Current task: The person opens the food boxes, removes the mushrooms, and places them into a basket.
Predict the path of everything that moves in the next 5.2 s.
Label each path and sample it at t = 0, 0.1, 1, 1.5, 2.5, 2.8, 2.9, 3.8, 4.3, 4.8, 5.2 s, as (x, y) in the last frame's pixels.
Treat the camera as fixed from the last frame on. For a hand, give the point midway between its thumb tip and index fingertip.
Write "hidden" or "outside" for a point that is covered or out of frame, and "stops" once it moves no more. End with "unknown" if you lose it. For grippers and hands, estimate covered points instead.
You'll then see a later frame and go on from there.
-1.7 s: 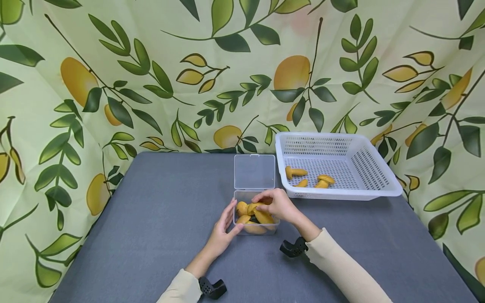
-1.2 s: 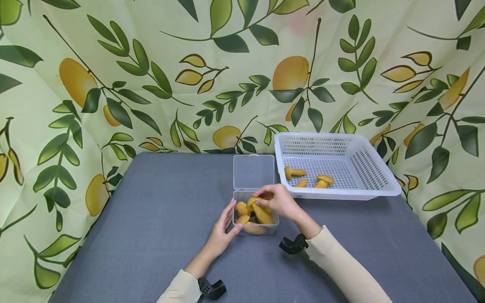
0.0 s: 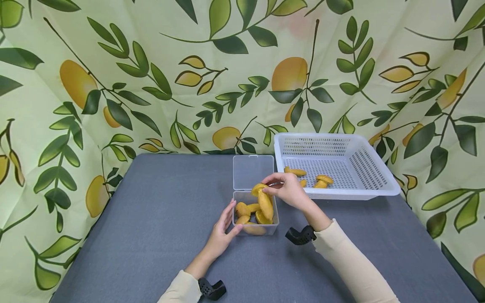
yellow toy mushroom: (264, 201) (265, 199) (279, 186) (289, 179) (306, 167) (303, 177) stops
right hand: (265, 188) (267, 187) (285, 174) (296, 167) (320, 161) (321, 164) (320, 165) (304, 170) (292, 180) (278, 191) (270, 195)

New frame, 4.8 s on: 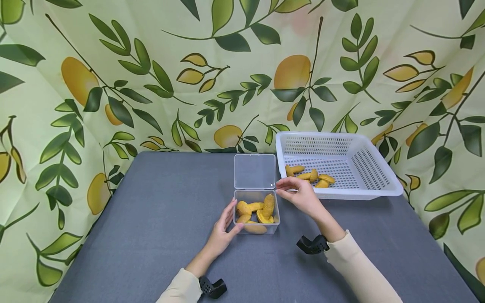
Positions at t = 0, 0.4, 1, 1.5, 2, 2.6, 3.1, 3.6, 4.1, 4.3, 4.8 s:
right hand: (279, 190) (271, 194) (261, 203) (256, 208) (250, 211) (247, 215) (246, 219) stops

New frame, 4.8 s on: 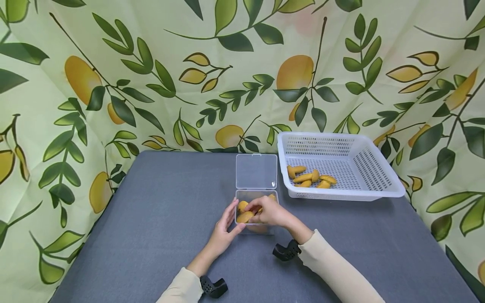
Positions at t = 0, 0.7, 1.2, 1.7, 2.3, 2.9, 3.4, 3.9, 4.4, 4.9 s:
yellow toy mushroom: (252, 222) (253, 215) (254, 211) (258, 208) (263, 201) (273, 192) (284, 183) (295, 175) (303, 170) (299, 178)
right hand: (249, 219) (252, 212) (256, 205) (259, 200) (265, 193) (277, 184) (290, 175) (305, 166) (314, 162) (312, 167)

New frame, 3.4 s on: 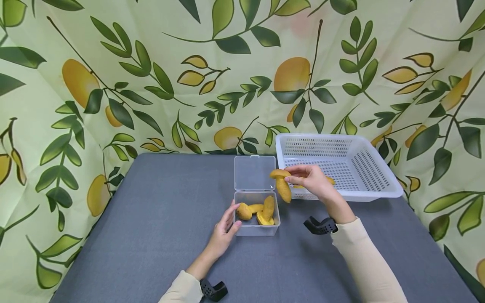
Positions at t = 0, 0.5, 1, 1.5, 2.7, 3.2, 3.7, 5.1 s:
yellow toy mushroom: (282, 184) (293, 176) (301, 170) (297, 179) stops
right hand: (288, 176) (303, 167) (312, 163) (311, 168) (301, 174) (290, 183) (278, 190) (253, 205)

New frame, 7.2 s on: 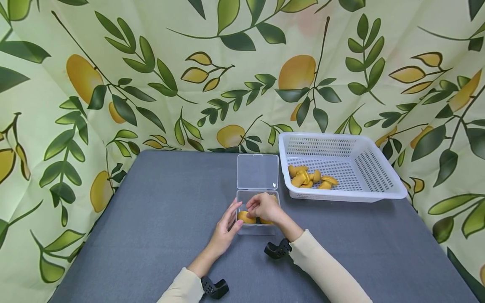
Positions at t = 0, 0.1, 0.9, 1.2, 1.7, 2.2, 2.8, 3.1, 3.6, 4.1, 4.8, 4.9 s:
yellow toy mushroom: (248, 215) (248, 216) (248, 215) (248, 213) (253, 206) (258, 198) (264, 191) (273, 186) (287, 178) (301, 171) (317, 164) (319, 164)
right hand: (249, 214) (248, 216) (249, 216) (249, 213) (253, 209) (260, 201) (272, 190) (283, 184) (298, 175) (314, 168) (330, 162) (332, 161)

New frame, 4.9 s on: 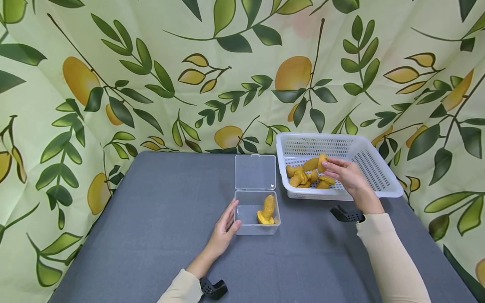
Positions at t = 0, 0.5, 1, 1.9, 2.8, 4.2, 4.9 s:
yellow toy mushroom: (316, 163) (320, 165) (330, 162) stops
yellow toy mushroom: (268, 210) (268, 210) (268, 210) (268, 210) (268, 210) (254, 214) (252, 214)
right hand: (329, 161) (330, 160) (320, 165) (290, 184) (258, 202) stops

